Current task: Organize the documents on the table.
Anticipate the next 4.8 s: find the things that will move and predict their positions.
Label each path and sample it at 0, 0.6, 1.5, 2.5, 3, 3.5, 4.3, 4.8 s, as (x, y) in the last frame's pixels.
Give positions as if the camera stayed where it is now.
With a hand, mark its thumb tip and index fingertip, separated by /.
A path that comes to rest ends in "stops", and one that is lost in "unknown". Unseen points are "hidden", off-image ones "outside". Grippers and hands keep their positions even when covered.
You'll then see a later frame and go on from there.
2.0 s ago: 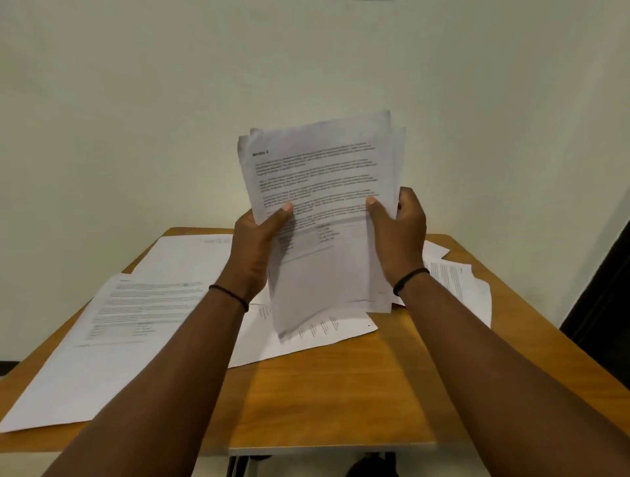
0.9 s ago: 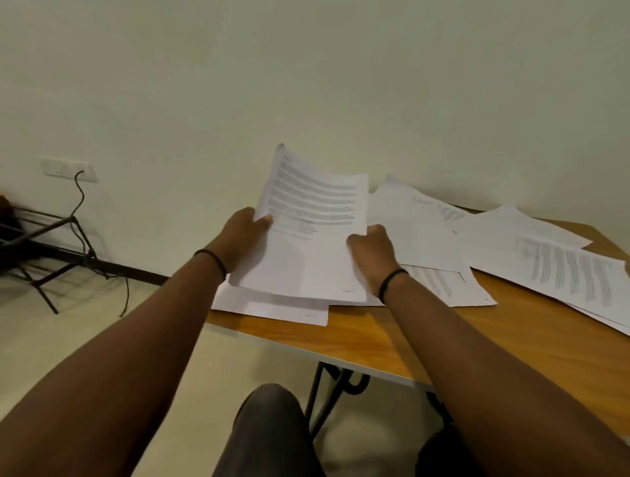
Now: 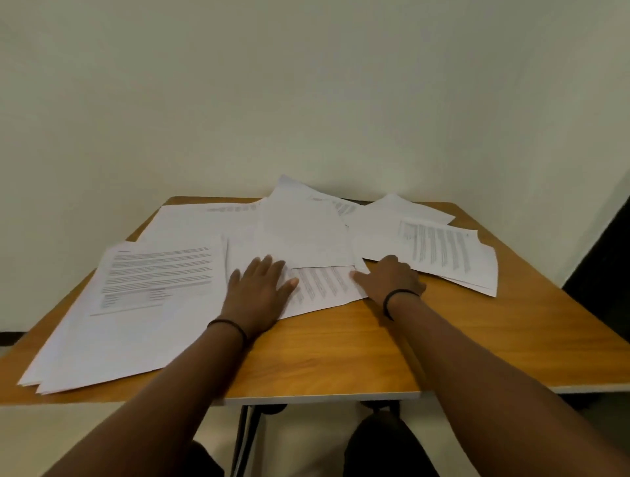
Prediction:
financial statement sheet: (315, 287) (326, 268) (368, 196) (317, 266) (308, 265) (323, 331) (309, 286) (362, 306)
printed sheet: (423, 246) (423, 246) (423, 246) (429, 242) (324, 133) (319, 249) (301, 211) (305, 265)
left hand: (293, 278)/(281, 261) (289, 279)/(282, 263) (307, 174)/(303, 177) (284, 254)/(288, 246) (280, 248)/(285, 239) (270, 253)/(271, 255) (258, 251)/(273, 250) (256, 233)/(280, 235)
right hand: (353, 269)/(382, 270) (384, 229)/(384, 225) (436, 94)/(439, 75) (385, 226)/(385, 215) (371, 119)/(362, 115) (358, 197)/(364, 216) (361, 192)/(358, 196) (355, 268)/(349, 272)

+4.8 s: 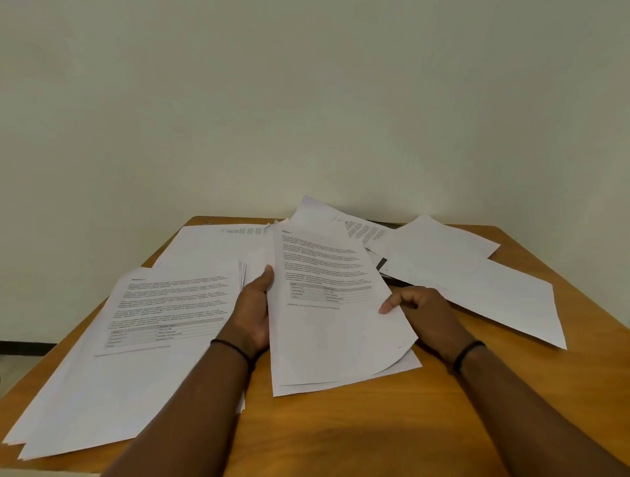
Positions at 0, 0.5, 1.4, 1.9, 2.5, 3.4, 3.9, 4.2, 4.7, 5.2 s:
printed sheet: (330, 305) (335, 309) (335, 310) (331, 307) (329, 321) (314, 337) (323, 360) (342, 361) (298, 313) (317, 310)
printed sheet: (438, 244) (438, 244) (441, 255) (404, 200) (330, 228) (343, 268) (338, 278) (327, 259) (368, 256) (392, 226)
left hand: (276, 266)/(302, 267) (302, 290)/(303, 272) (295, 294)/(298, 274) (292, 290)/(295, 272) (291, 288)/(297, 274) (291, 275)/(296, 266) (308, 270)/(308, 257) (305, 260)/(310, 241) (302, 259)/(315, 248) (299, 249)/(309, 241)
right hand: (387, 309)/(380, 313) (403, 296)/(393, 301) (413, 285)/(431, 294) (414, 192)/(417, 194) (446, 188)/(435, 181) (367, 315)/(372, 298) (348, 335)/(347, 339) (400, 284)/(406, 294) (412, 278)/(412, 294) (480, 238)/(467, 228)

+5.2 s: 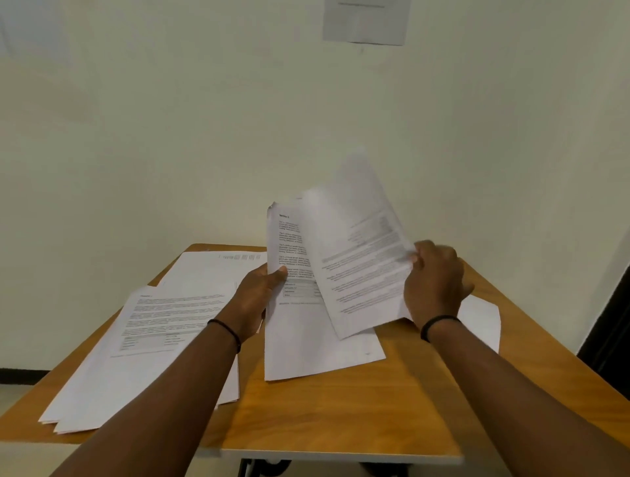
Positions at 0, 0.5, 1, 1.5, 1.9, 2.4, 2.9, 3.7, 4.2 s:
printed sheet: (300, 310) (294, 299) (322, 318) (322, 254) hidden hidden hidden hidden hidden
printed sheet: (359, 251) (344, 217) (371, 280) (364, 331) (351, 345) (330, 254) (327, 266) (325, 311) (319, 301)
education transcript sheet: (479, 320) (479, 320) (479, 320) (479, 320) (479, 320) (479, 320) (479, 320) (433, 305) (364, 234)
left hand: (288, 267)/(295, 261) (262, 257)/(271, 260) (310, 235)/(323, 229) (340, 290)/(345, 270) (307, 309)/(318, 305) (297, 219)/(302, 216) (303, 269)/(302, 262) (296, 313)/(302, 298) (291, 304)/(294, 289)
right hand: (424, 260)/(415, 253) (434, 180)/(410, 168) (325, 223)/(319, 226) (333, 255)/(352, 243) (378, 284)/(401, 280) (373, 223)/(375, 213) (365, 274)/(366, 263) (406, 304)/(404, 293) (383, 222)/(378, 226)

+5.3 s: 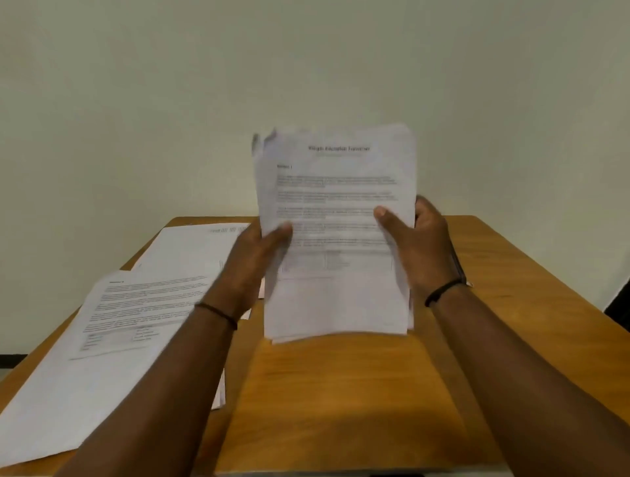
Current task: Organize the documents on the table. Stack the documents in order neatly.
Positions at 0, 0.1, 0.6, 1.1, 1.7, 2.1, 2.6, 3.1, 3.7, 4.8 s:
education transcript sheet: (337, 234) (348, 206) (258, 256) (128, 361) (118, 322) (208, 225) (305, 267) (327, 248) (477, 276) (477, 304)
left hand: (291, 226)/(297, 214) (300, 200)/(306, 189) (235, 247)/(236, 239) (105, 335)/(66, 345) (115, 276)/(126, 256) (163, 202)/(162, 172) (272, 281)/(268, 261) (294, 256)/(288, 236) (430, 266)/(434, 254) (257, 277)/(238, 272)
right hand: (378, 212)/(382, 202) (396, 185)/(406, 178) (324, 237)/(324, 229) (206, 324)/(232, 311) (201, 281)/(218, 294) (287, 207)/(289, 192) (343, 287)/(348, 270) (358, 258)/(362, 244) (499, 282)/(527, 260) (317, 294)/(316, 285)

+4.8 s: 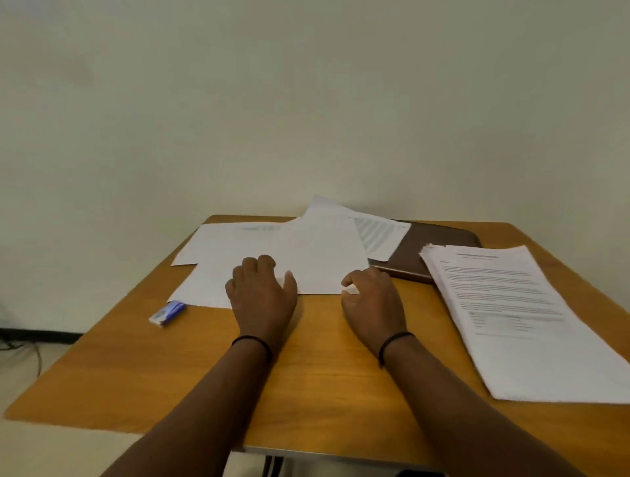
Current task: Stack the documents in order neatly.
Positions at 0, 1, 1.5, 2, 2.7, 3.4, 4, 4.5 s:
printed sheet: (320, 254) (312, 251) (292, 206) (299, 269) (300, 292) (300, 293) (293, 341) (267, 367)
printed sheet: (374, 231) (374, 231) (374, 231) (374, 231) (374, 231) (337, 252) (320, 275) (319, 301)
left hand: (289, 272)/(272, 267) (291, 280)/(276, 242) (278, 180)/(274, 179) (264, 246)/(264, 238) (262, 268)/(265, 259) (255, 260)/(260, 254) (246, 247)/(266, 259) (261, 253)/(268, 253)
right hand: (345, 292)/(344, 284) (345, 248)/(338, 247) (341, 251)/(345, 232) (336, 260)/(333, 262) (373, 253)/(366, 263) (326, 214)/(335, 218) (309, 203)/(324, 218) (323, 224)/(334, 235)

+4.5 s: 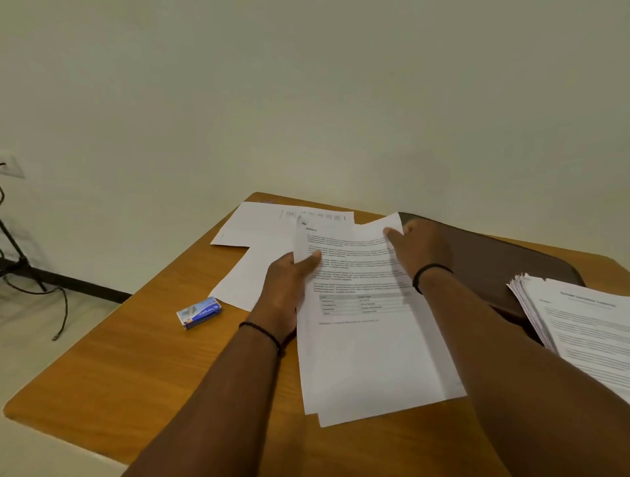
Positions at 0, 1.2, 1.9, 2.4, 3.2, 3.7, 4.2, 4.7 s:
printed sheet: (369, 315) (420, 251) (605, 357) (622, 385) stops
printed sheet: (251, 277) (251, 277) (251, 277) (251, 277) (394, 223) (420, 277) (412, 278) (408, 278)
printed sheet: (276, 222) (276, 222) (276, 222) (276, 222) (276, 222) (276, 222) (276, 222) (299, 228)
left hand: (319, 253)/(325, 253) (394, 289)/(394, 276) (599, 377)/(628, 385) (407, 316)/(377, 292) (350, 250)/(346, 232) (303, 267)/(310, 276) (316, 261)/(314, 249) (311, 241)/(305, 234)
right hand: (392, 227)/(407, 244) (509, 304)/(518, 289) outside (542, 335)/(535, 343) (405, 290)/(399, 300) (440, 285)/(442, 276) (445, 287)/(448, 285) (445, 285)/(445, 284)

